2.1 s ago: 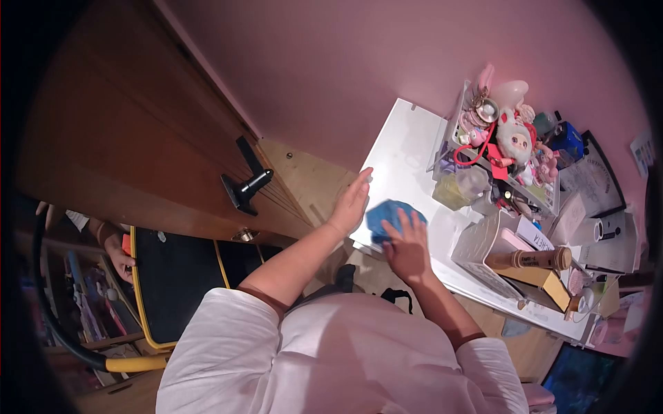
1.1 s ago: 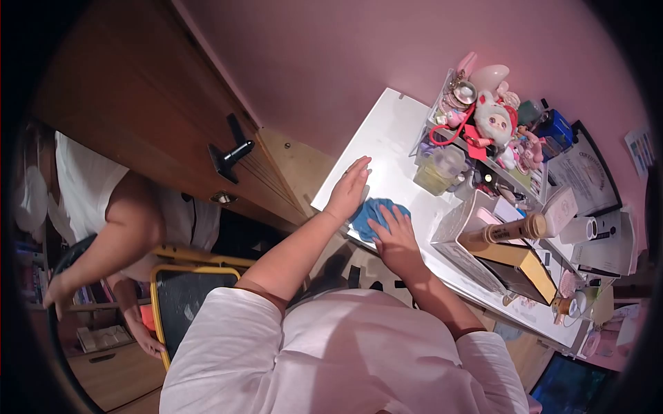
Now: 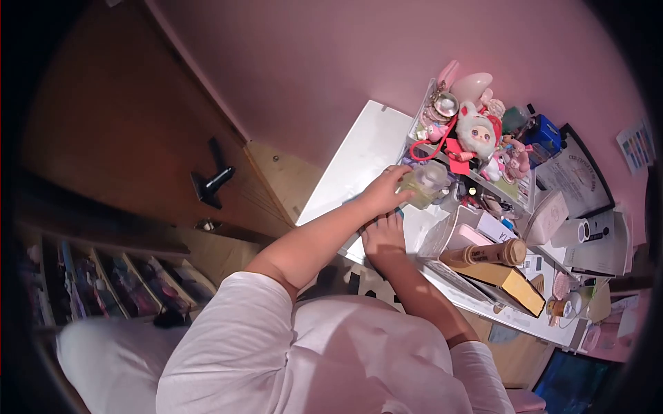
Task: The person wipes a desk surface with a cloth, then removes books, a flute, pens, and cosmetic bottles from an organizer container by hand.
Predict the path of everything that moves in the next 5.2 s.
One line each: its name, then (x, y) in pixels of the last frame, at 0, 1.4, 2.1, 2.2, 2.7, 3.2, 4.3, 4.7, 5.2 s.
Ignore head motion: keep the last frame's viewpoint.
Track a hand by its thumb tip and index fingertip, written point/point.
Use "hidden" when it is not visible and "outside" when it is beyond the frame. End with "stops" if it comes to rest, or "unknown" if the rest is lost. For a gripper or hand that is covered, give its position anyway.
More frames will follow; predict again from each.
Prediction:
blue cleaning cloth: (394, 213) (341, 179) (438, 304) (450, 316) (417, 297) (419, 301) (426, 261) (417, 229) (427, 286)
white plastic organizer bin: (471, 261) (471, 261) (471, 261) (471, 261) (471, 261) (471, 261) (471, 271) (461, 274) (459, 273)
dark blue paperback novel: (501, 287) (501, 287) (501, 287) (501, 287) (501, 287) (501, 287) (493, 274) (479, 280) (469, 280)
yellow dictionary labeled ANCHETA: (496, 229) (496, 229) (496, 229) (496, 229) (496, 229) (496, 229) (491, 231) (490, 242) (485, 241)
wooden flute: (485, 254) (485, 254) (485, 254) (485, 254) (485, 254) (485, 254) (460, 231) (464, 218) (451, 212)
left hand: (412, 196)/(408, 169) (321, 166)/(325, 154) (423, 260)/(443, 216) (438, 276)/(460, 212) (439, 278)/(456, 209) (407, 290)/(423, 283) (423, 251)/(420, 236) (422, 237)/(414, 227) (428, 275)/(417, 262)
right hand: (364, 231)/(367, 210) (328, 201)/(326, 183) (442, 302)/(453, 292) (471, 314)/(477, 307) (436, 290)/(440, 283) (469, 315)/(473, 309) (515, 263)/(507, 262) (500, 290)/(494, 285) (497, 295)/(493, 283)

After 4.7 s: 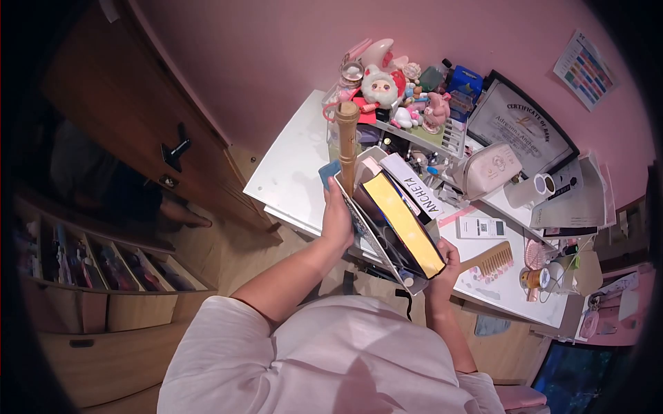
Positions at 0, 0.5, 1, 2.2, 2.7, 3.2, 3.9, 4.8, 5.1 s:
blue cleaning cloth: (331, 178) (354, 238) (371, 260) hidden (308, 193) (334, 167) (277, 165) (292, 183) (288, 184)
white plastic organizer bin: (385, 223) (386, 224) (388, 225) (347, 245) (377, 225) (370, 217) (373, 218) stops
dark blue paperback novel: (400, 223) (392, 227) (393, 226) (332, 192) (401, 182) (398, 178) (398, 180) (398, 185) (390, 182)
yellow dictionary labeled ANCHETA: (412, 188) (409, 189) (411, 190) (382, 237) (408, 237) (402, 230) stops
pink notebook: (375, 169) (390, 186) (391, 188) (382, 212) (421, 219) (415, 211) stops
wooden flute: (347, 145) (341, 145) (339, 145) (417, 140) (477, 184) (470, 177) (470, 175) (498, 158) (497, 159)
light blue marker with white cap: hidden hidden hidden (303, 284) (321, 234) (321, 225) (317, 227) (323, 230) (323, 229)
teal pen: hidden hidden hidden (314, 260) (341, 222) (340, 213) (334, 214) (342, 217) (343, 217)
small lavender bottle: hidden hidden hidden (295, 259) (327, 207) (328, 198) (320, 199) stops
left hand: (328, 179)/(336, 182) (351, 224)/(344, 216) (410, 275)/(378, 265) (292, 235)/(300, 229) (349, 195)/(361, 193) (334, 175)/(340, 167) (279, 146)/(269, 128) (349, 198)/(351, 182) (347, 189)/(352, 180)
right hand: (440, 244)/(435, 241) (436, 249)/(433, 239) (416, 153)/(412, 139) (427, 207)/(426, 209) (452, 242)/(450, 242) (450, 234)/(449, 239) (465, 218)/(477, 213) (418, 191)/(408, 153) (412, 194)/(407, 157)

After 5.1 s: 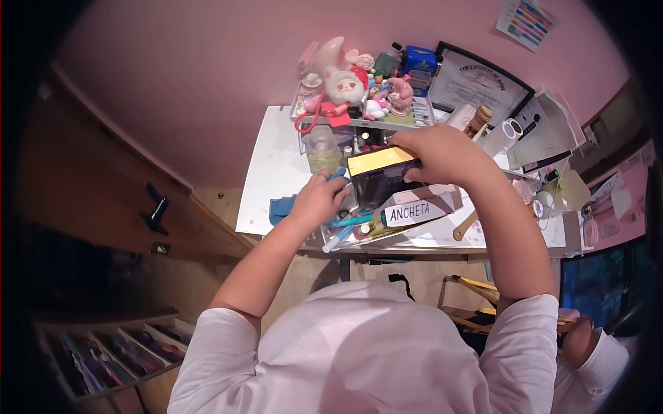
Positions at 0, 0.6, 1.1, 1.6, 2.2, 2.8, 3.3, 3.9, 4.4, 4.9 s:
blue cleaning cloth: (285, 208) (282, 208) (289, 212) (281, 218) (277, 220) (280, 216) (276, 219) (272, 184) (273, 188) (265, 187)
white plastic organizer bin: (385, 213) (386, 209) (384, 204) (360, 202) (362, 203) (358, 197) (350, 201) stops
dark blue paperback novel: (387, 174) (444, 135) (515, 226) (449, 235) (446, 219) (443, 215) (443, 212) (432, 220) stops
yellow dictionary labeled ANCHETA: (416, 211) (415, 205) (407, 206) (371, 209) (374, 217) (368, 203) (367, 201) (364, 202) (355, 201) (357, 179)
pink notebook: (423, 193) (415, 190) (411, 187) (381, 188) (384, 197) (379, 184) (378, 183) (371, 182) (354, 183) (357, 143)
wooden flute: (476, 124) (462, 130) (451, 136) (426, 135) (435, 152) (422, 132) (423, 132) (417, 129) stops
light blue marker with white cap: (337, 239) (337, 238) (332, 240) (301, 234) (301, 231) stops
teal pen: (352, 220) (351, 218) (343, 221) (308, 218) (315, 215) (300, 216) (304, 214) (319, 214) stops
clear pink bottle with white cap: (364, 229) (363, 226) (357, 228) hidden hidden hidden hidden (322, 223) stops
left hand: (344, 194)/(346, 183) (343, 192)/(341, 188) (333, 196)/(330, 194) (308, 191)/(305, 189) (309, 187)/(307, 184) (306, 186)/(305, 181) (305, 187)/(304, 181) (277, 168)/(271, 156) (272, 179)/(264, 164) (315, 204)/(312, 175)
right hand: (416, 178)/(401, 146) (496, 158)/(500, 110) (546, 239)/(549, 227) (479, 240)/(476, 239) (472, 224)/(469, 226) (470, 221)/(471, 224) (471, 215)/(471, 217) (409, 212)/(411, 174) (376, 213)/(359, 181) (389, 184)/(366, 141)

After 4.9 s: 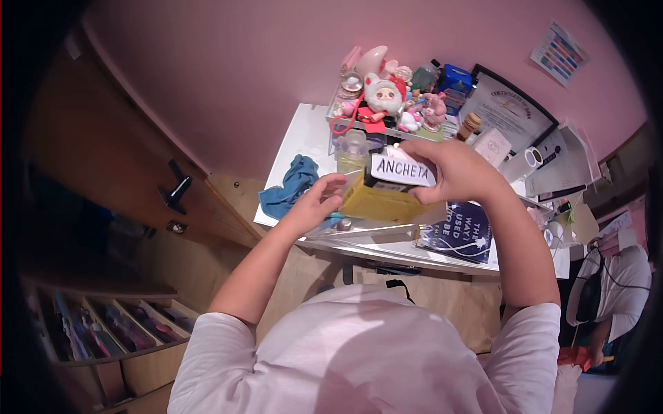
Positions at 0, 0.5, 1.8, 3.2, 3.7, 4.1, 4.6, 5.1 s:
yellow dictionary labeled ANCHETA: (392, 186) (414, 183) (470, 205) (468, 190) stops
pink notebook: (396, 151) hidden (474, 233) (465, 196) stops
light blue marker with white cap: (319, 227) (319, 227) (319, 227) (319, 227) (321, 209) (312, 180) (283, 189) (281, 197)
teal pen: (341, 213) (341, 213) (341, 213) (341, 213) (341, 213) (341, 213) (331, 209) (327, 212)
small lavender bottle: (316, 206) (316, 206) (316, 206) (321, 202) (287, 189) (302, 194) (293, 193) (293, 201)
dark red lip gloss tube: hidden hidden (323, 224) (323, 224) (323, 224) (323, 224) (323, 224) (326, 204)
left hand: (343, 205)/(342, 177) (370, 230)/(367, 197) (455, 233)/(449, 224) (311, 196)/(315, 190) (276, 172)/(288, 164) (304, 159)/(309, 157) (294, 158)/(292, 158) (298, 172)/(299, 168)
right hand: (421, 195)/(404, 151) (486, 211)/(474, 135) (490, 236)/(501, 218) (343, 215)/(332, 211) (327, 210)/(319, 203) (333, 189)/(333, 186) (345, 210)/(347, 211) (340, 222)/(342, 213)

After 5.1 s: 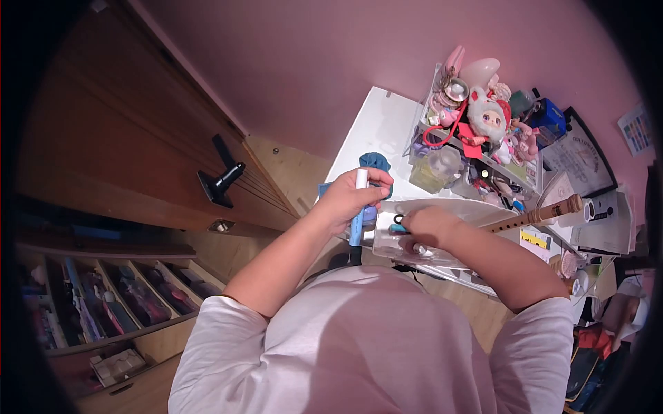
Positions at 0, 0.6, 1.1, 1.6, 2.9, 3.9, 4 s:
wooden flute: (532, 216) (532, 216) (532, 216) (532, 216) (532, 216) (622, 271) (612, 254)
light blue marker with white cap: (358, 210) (399, 215) (394, 198) (404, 219) (436, 230) (431, 209) (437, 211)
teal pen: (398, 228) (421, 201) (413, 198) (419, 220) (454, 230) (448, 217) (456, 221)
small lavender bottle: (369, 214) (384, 216) (397, 217) (395, 231) hidden (430, 229) (437, 232)
dark red lip gloss tube: (394, 213) (405, 186) (386, 176) (399, 196) (429, 205) (413, 179) (421, 183)
clear pink bottle with white cap: (424, 250) (424, 250) (424, 250) (427, 242) (474, 223) (463, 210) (470, 211)
left hand: (389, 190)/(389, 183) (425, 195)/(423, 185) (412, 174)/(414, 172) (429, 214)/(423, 207) (464, 226)/(462, 208) (463, 195)/(465, 184) (468, 199)/(471, 189)
right hand: (410, 242)/(412, 230) (416, 216)/(417, 204) (448, 226)/(438, 214) (436, 244)/(431, 238) (484, 227)/(503, 213) unknown

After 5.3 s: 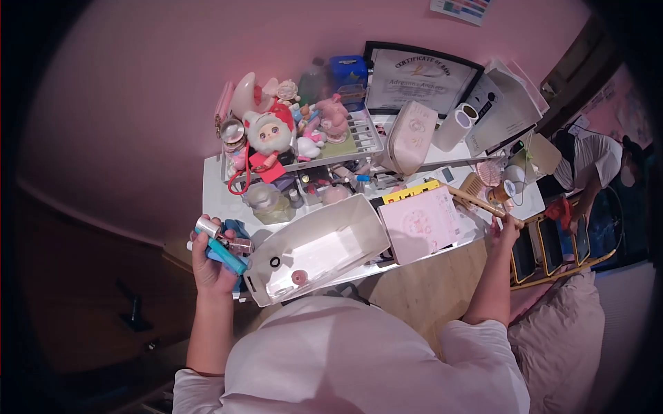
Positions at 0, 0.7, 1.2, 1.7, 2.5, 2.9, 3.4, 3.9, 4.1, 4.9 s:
wooden flute: (485, 207) (454, 191) (458, 211) stops
light blue marker with white cap: (212, 256) (215, 255) (218, 249) (247, 249) (180, 245) (166, 283) (217, 286) (226, 280) (224, 282) (233, 280)
teal pen: (224, 254) (223, 254) (228, 244) (210, 238) (181, 227) (166, 268) (227, 278) (238, 270) (235, 272) (244, 268)
small lavender bottle: hidden hidden hidden hidden (190, 258) (176, 293) (218, 299) (227, 292) (226, 294) (235, 291)
dark red lip gloss tube: (215, 224) (215, 224) hidden hidden hidden (155, 270) (205, 265) (212, 257) (207, 259) (217, 256)
clear pink bottle with white cap: (226, 238) (226, 238) (227, 225) (206, 229) (173, 234) (160, 264) (194, 263) (234, 262) (235, 263) (242, 256)
small round pink jar: (299, 277) (299, 277) (299, 277) (299, 277) (299, 277) (295, 276) (289, 274) (285, 265) (283, 259) (275, 255)
left hand: (201, 233)/(204, 218) (202, 234)/(205, 218) (209, 224)/(215, 208) (242, 220)/(254, 206) (161, 218)/(163, 213) (149, 261)/(150, 259) (220, 266)/(221, 258) (225, 256)/(233, 248) (220, 255)/(231, 247) (231, 257)/(238, 248)
right hand: (508, 213)/(507, 216) (478, 199)/(476, 208) (484, 179)/(494, 179) (255, 244)/(250, 228) (226, 217)/(221, 201) (289, 282)/(293, 278) (291, 281)/(287, 271) (275, 279)/(274, 265) (273, 274)/(274, 261) (261, 267)/(267, 255)

